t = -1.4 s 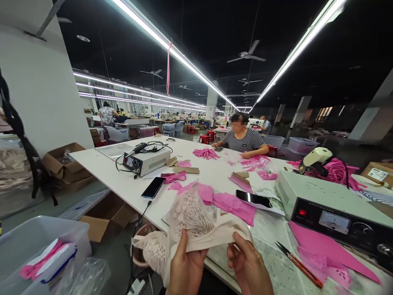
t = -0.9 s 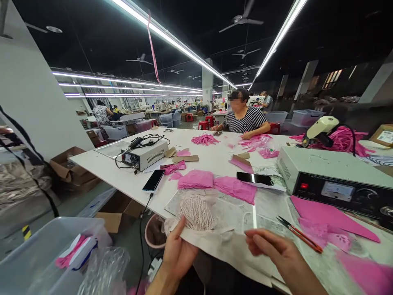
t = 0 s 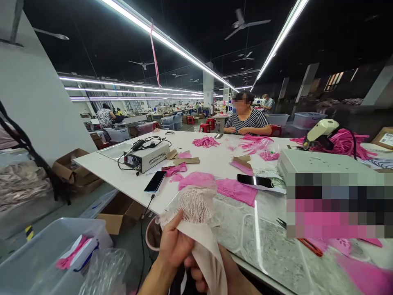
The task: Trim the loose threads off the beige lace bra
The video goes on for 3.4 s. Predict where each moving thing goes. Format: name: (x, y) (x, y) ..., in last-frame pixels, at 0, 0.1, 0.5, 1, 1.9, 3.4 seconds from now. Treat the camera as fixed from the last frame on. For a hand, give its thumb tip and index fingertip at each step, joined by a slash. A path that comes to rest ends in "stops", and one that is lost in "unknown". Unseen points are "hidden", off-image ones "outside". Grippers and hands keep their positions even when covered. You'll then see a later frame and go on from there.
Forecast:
beige lace bra: (196, 221) (193, 222) (193, 230) (201, 235) (200, 234) (209, 233)
left hand: (184, 210)/(193, 206) (180, 212)/(188, 205) (189, 231)/(197, 217) (200, 238)/(202, 223) (202, 241)/(201, 225) (210, 235)/(210, 223)
right hand: (200, 236)/(190, 258) (205, 236)/(199, 240) (229, 228)/(229, 223) (237, 231)/(236, 225) (238, 233)/(237, 236) (245, 234)/(241, 241)

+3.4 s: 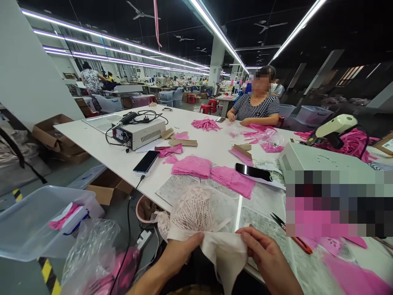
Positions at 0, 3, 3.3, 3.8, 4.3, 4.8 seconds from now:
beige lace bra: (200, 225) (191, 197) (193, 180) (191, 149) (197, 142) (190, 141)
left hand: (202, 230)/(201, 214) (196, 177)/(193, 188) (194, 158)/(193, 172) (198, 130)/(198, 146) (200, 127)/(209, 135) (196, 126)/(196, 140)
right hand: (241, 232)/(234, 235) (202, 192)/(200, 204) (206, 178)/(205, 189) (208, 152)/(205, 157) (210, 142)/(206, 154) (204, 142)/(201, 152)

